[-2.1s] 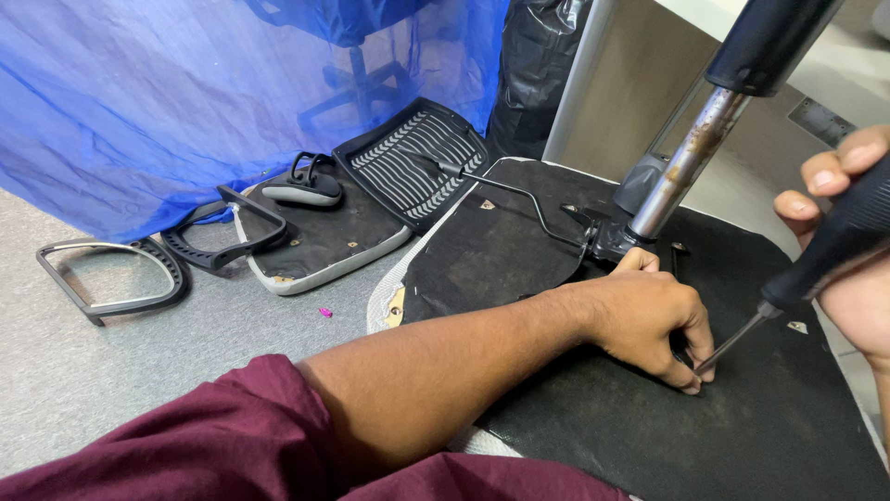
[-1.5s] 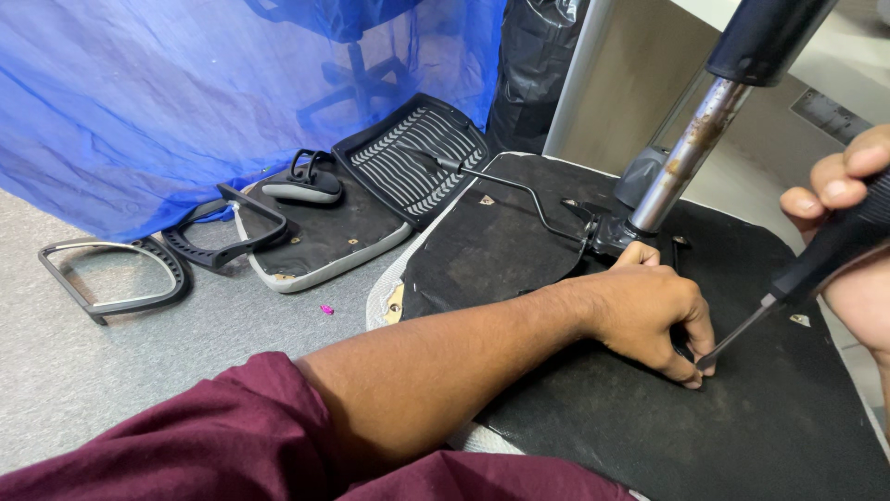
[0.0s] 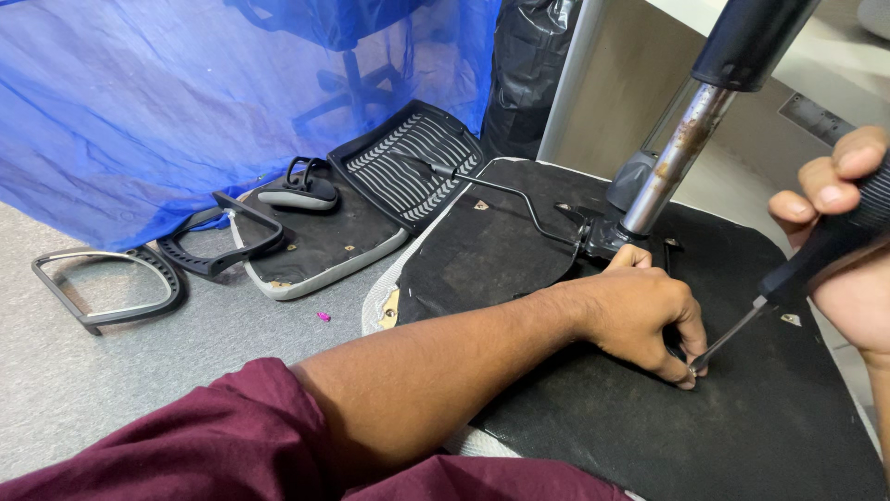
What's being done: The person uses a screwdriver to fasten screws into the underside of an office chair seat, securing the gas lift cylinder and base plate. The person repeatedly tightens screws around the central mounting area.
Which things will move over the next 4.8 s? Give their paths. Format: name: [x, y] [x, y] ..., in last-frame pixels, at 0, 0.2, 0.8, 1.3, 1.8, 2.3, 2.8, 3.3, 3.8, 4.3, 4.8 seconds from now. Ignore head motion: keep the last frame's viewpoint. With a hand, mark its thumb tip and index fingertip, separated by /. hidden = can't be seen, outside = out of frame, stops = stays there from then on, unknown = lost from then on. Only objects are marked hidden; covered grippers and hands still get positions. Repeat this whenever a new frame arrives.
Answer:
black-handled screwdriver: [822, 249] [823, 248] [818, 253] [811, 248] [816, 261] [820, 268] [814, 266] [853, 259] outside outside outside
left hand: [683, 396]/[688, 376] [684, 397]/[689, 376] [685, 395]/[689, 378] [683, 392]/[686, 374] [681, 396]/[678, 376] [674, 395]/[674, 374] [679, 392]/[673, 372] [682, 392]/[675, 373] [697, 404]/[673, 369] [689, 394]/[687, 379] [690, 396]/[705, 383]
right hand: outside/[882, 194] outside/[882, 190] outside/[889, 179] outside outside outside outside outside outside outside outside

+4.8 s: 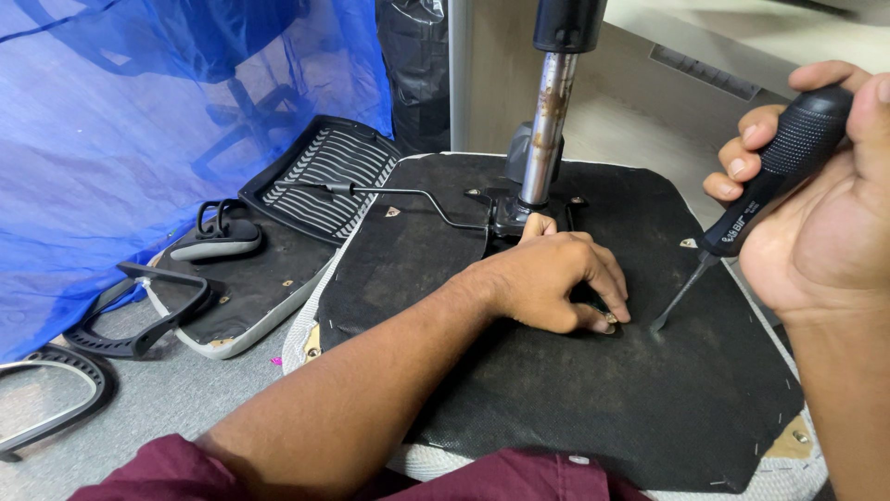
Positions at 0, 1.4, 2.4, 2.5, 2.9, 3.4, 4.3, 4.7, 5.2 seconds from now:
black-handled screwdriver: [747, 206] [638, 295] [634, 296] [634, 298] [637, 295] [648, 299] [654, 285] [677, 272] [724, 232]
brass screw: [610, 319] [602, 323] [601, 322] [606, 320] [603, 321] [609, 316] [618, 308] [630, 289] [644, 242]
left hand: [609, 340]/[620, 325] [585, 348]/[594, 317] [586, 347]/[593, 318] [587, 346]/[591, 316] [593, 348]/[592, 317] [597, 350]/[588, 317] [601, 348]/[580, 325] [604, 311]/[596, 301] [623, 246]/[630, 246]
right hand: [878, 116]/[804, 131] [607, 321]/[622, 319] [608, 323]/[621, 325] [611, 326]/[614, 318] [609, 319]/[627, 319] [600, 318]/[637, 325] [626, 317]/[629, 310] [638, 293]/[641, 291] [657, 238]/[663, 240]

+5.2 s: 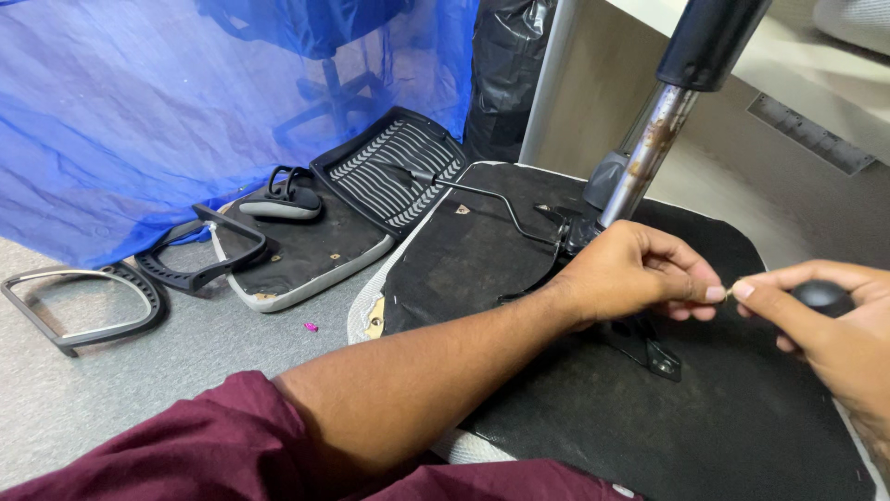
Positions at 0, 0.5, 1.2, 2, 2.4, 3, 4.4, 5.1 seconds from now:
black-handled screwdriver: [820, 299] [838, 284] [815, 283] [811, 284] [810, 286] [811, 292] hidden [635, 201]
brass screw: [729, 292] [743, 263] [725, 254] [725, 271] [726, 274] [725, 277] hidden hidden
left hand: [710, 291]/[715, 293] [706, 264]/[721, 261] [710, 263]/[712, 247] [712, 273]/[712, 268] [707, 278]/[711, 270] [707, 283]/[711, 273] [571, 250]/[575, 249] [537, 291]/[549, 282]
right hand: [742, 290]/[746, 294] [743, 275]/[755, 260] [733, 277]/[742, 249] [733, 281]/[735, 263] [731, 280]/[735, 266] [738, 287]/[743, 271] outside [701, 67]/[673, 108]

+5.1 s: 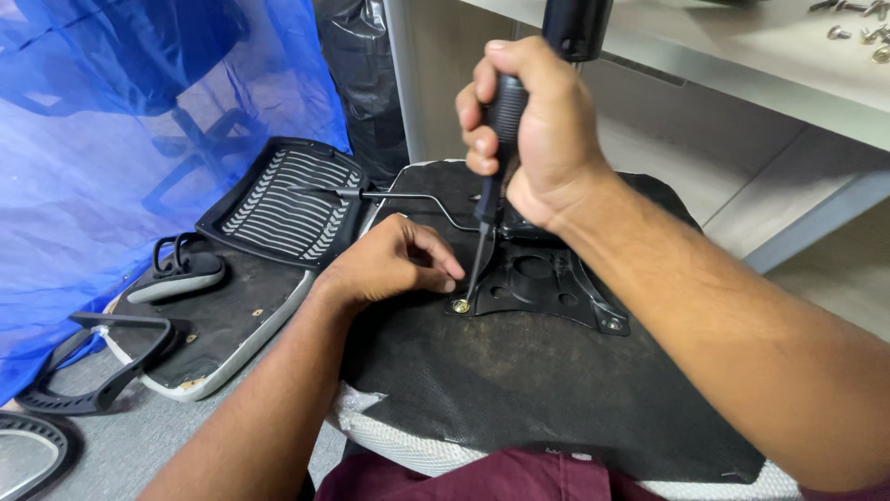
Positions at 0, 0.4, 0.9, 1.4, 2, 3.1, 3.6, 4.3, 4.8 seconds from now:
black-handled screwdriver: [492, 188] [468, 190] [466, 188] [457, 195] [461, 206] [460, 204] [459, 191] [451, 193] [451, 196]
left hand: [449, 293]/[459, 279] [448, 300]/[459, 292] [452, 297]/[461, 291] [450, 309]/[459, 299] [451, 313]/[459, 301] stops
right hand: [503, 45]/[495, 89] [458, 51]/[454, 99] [459, 57]/[454, 101] [451, 66]/[447, 118] [454, 86]/[455, 131] [435, 61]/[466, 122] [452, 37]/[441, 102] [444, 85]/[435, 124] [436, 159]/[419, 111]

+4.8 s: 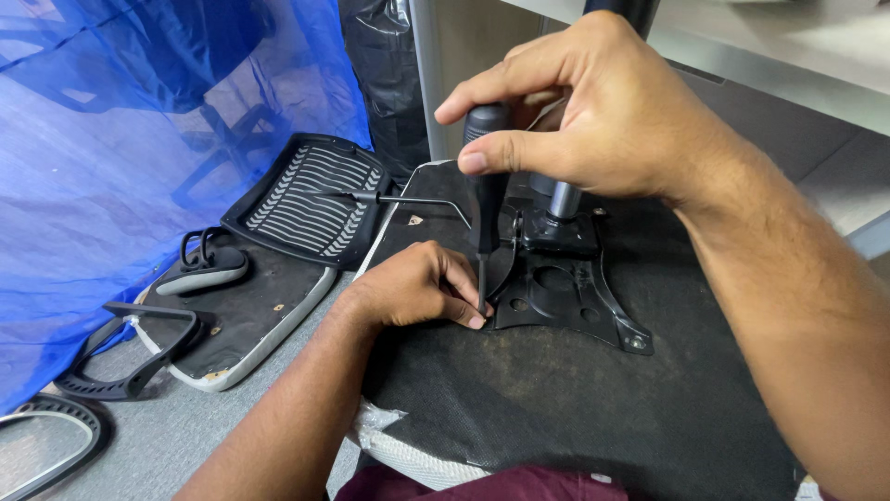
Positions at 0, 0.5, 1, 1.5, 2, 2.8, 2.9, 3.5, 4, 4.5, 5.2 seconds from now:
left hand: [477, 330]/[481, 316] [475, 329]/[477, 314] [466, 323]/[480, 313] [462, 320]/[481, 312] [468, 331]/[479, 313] stops
right hand: [472, 169]/[454, 118] [472, 162]/[449, 109] [485, 141]/[440, 100] [482, 142]/[445, 106] [476, 141]/[448, 107] [480, 117]/[447, 103] [462, 121]/[437, 108] [474, 125]/[442, 102] [481, 115]/[447, 100] [472, 137]/[437, 107] [475, 107]/[442, 95]

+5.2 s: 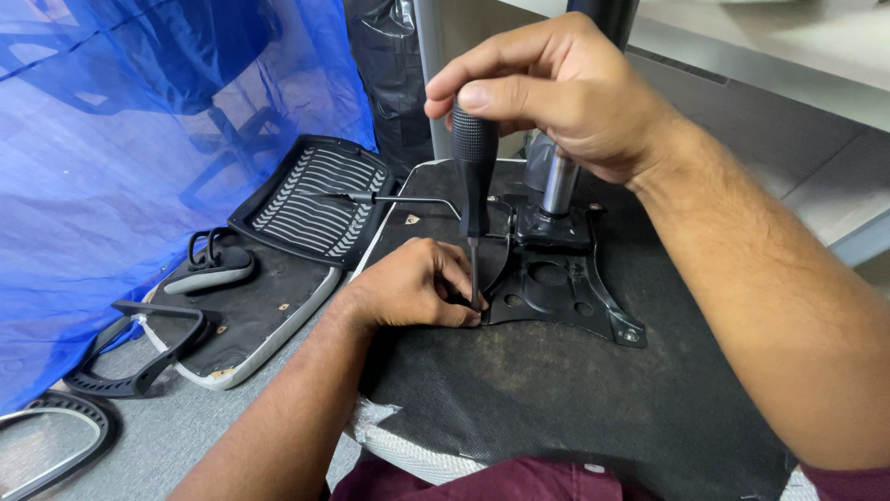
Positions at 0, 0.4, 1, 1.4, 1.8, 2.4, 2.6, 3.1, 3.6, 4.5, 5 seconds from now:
right hand: [471, 101]/[439, 91] [483, 106]/[447, 90] [469, 116]/[440, 97] [468, 121]/[435, 101] [474, 118]/[433, 99] [474, 114]/[439, 93] [490, 106]/[442, 86] [488, 98]/[430, 81] [494, 108]/[435, 83] [472, 127]/[437, 100] [481, 113]/[434, 91]

